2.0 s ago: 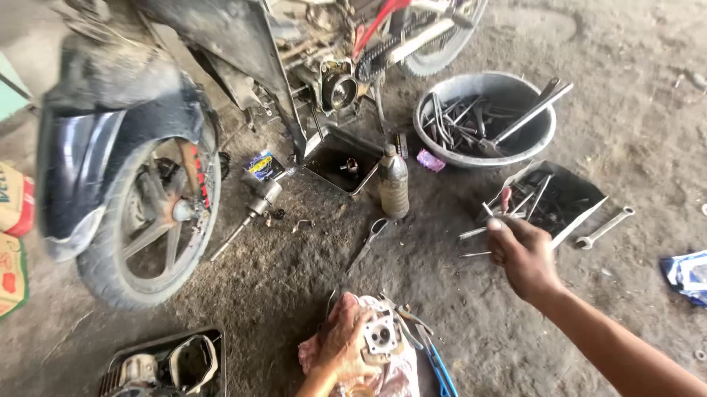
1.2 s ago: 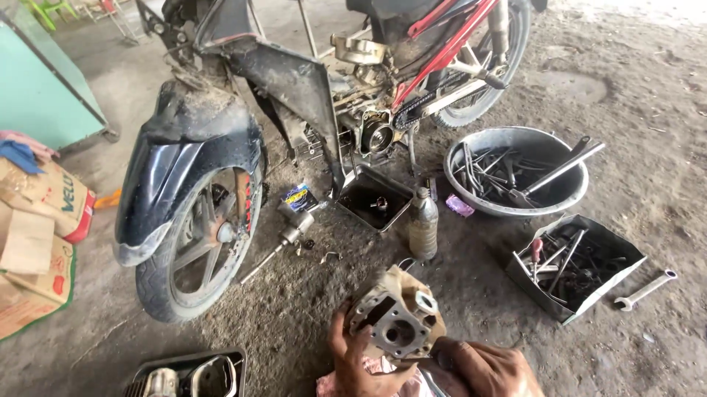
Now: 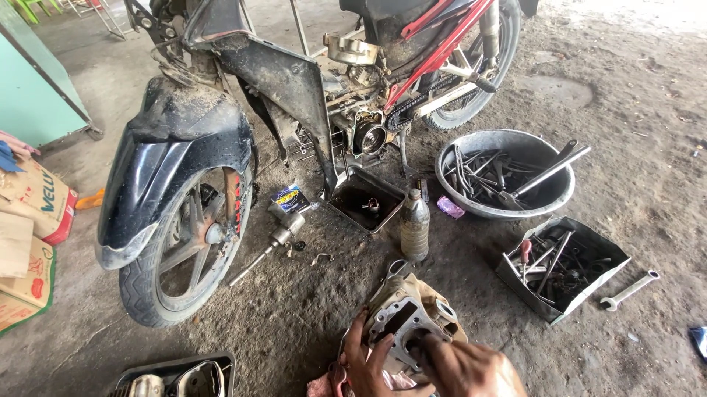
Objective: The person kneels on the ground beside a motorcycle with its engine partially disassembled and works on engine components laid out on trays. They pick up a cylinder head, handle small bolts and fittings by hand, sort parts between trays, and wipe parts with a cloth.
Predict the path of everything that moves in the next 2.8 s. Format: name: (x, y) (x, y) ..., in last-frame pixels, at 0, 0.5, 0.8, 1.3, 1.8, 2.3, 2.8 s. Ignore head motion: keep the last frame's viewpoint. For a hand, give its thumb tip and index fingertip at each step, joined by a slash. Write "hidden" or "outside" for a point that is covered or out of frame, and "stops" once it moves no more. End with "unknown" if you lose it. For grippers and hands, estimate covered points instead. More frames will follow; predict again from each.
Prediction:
metal cylinder head: (411, 333) (411, 330) (409, 327) (403, 326) (424, 339) (431, 344) (431, 347)
engine valve: (414, 345) (414, 344) (414, 329) hidden hidden hidden hidden
left hand: (437, 379)/(389, 337) (434, 370)/(386, 331) (431, 371)/(383, 328) (423, 366)/(382, 309) (443, 376)/(409, 316) (449, 380)/(415, 319) (452, 385)/(419, 322)
right hand: (426, 357)/(426, 339) (428, 358)/(425, 337) (422, 375)/(422, 332) (457, 348)/(441, 333) (453, 339)/(442, 334) (457, 341)/(446, 335) (444, 361)/(437, 348)

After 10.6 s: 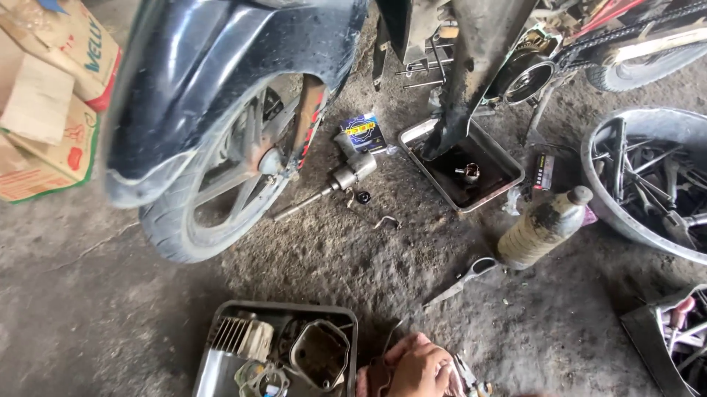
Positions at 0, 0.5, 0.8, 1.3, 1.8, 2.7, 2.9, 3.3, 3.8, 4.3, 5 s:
metal cylinder head: (462, 380) hidden hidden hidden outside stops
small clear plastic bag: (511, 201) (511, 201) (511, 208) (567, 265) (559, 388) outside outside outside (495, 365) (470, 352) hidden
left hand: (451, 369)/(447, 366) (440, 349)/(439, 350) (442, 357)/(438, 356) (439, 340)/(437, 339) (559, 372)/(556, 360) (530, 374)/(518, 372) outside outside (468, 360)/(466, 345) (441, 335)/(438, 330) (434, 352)/(428, 333)

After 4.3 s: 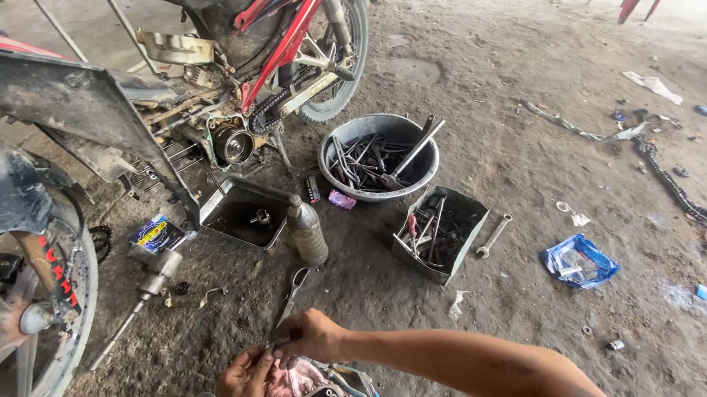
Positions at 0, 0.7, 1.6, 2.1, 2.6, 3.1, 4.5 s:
left hand: (269, 352)/(270, 350) (279, 369)/(271, 358) (280, 354)/(283, 351) (274, 349)/(277, 346) (281, 350)/(280, 348) (283, 354)/(283, 356) (282, 351)/(277, 355)
right hand: (275, 351)/(272, 348) (311, 341)/(316, 335) (281, 335)/(277, 340) (276, 348)/(274, 344) (281, 351)/(279, 347) (293, 353)/(288, 354) (278, 346)/(280, 350)

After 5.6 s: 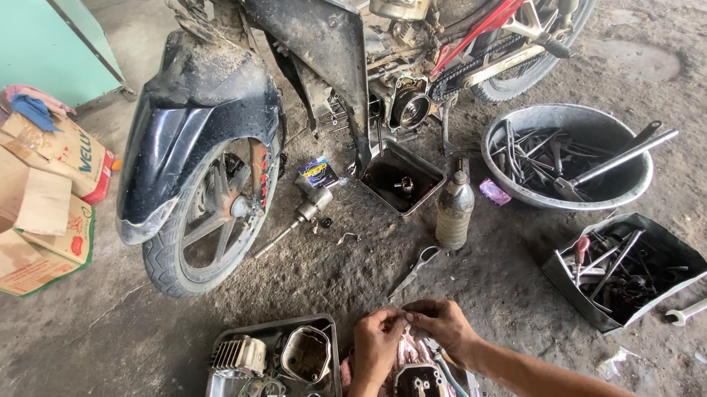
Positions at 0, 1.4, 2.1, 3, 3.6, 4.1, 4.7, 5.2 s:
metal cylinder head: (421, 383) (421, 383) outside (428, 343) (416, 315) (394, 325) (355, 330) (361, 332)
small clear plastic bag: (405, 325) (432, 231) stops
left hand: (405, 320)/(403, 317) (405, 318)/(401, 310) (439, 393)/(406, 355) unknown
right hand: (407, 315)/(402, 310) (427, 318)/(418, 311) (434, 375)/(452, 388) (446, 350)/(460, 362) (442, 324)/(441, 343) (415, 360)/(411, 346) (425, 325)/(421, 338) (413, 341)/(405, 322)

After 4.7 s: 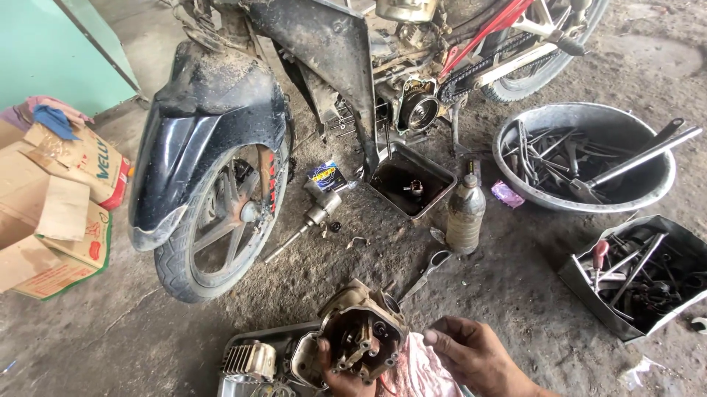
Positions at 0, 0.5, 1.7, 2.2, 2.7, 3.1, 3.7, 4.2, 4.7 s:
metal cylinder head: (362, 334) (368, 336) hidden hidden (369, 338) (368, 333) (408, 312) (410, 330) (376, 327)
right hand: (432, 330)/(429, 343) (420, 346)/(412, 326) (418, 344)/(413, 329) (418, 346)/(416, 331) (416, 334)/(414, 321) (421, 327)/(414, 312) (432, 308)/(437, 282) (434, 306)/(434, 290) (443, 330)/(440, 335)

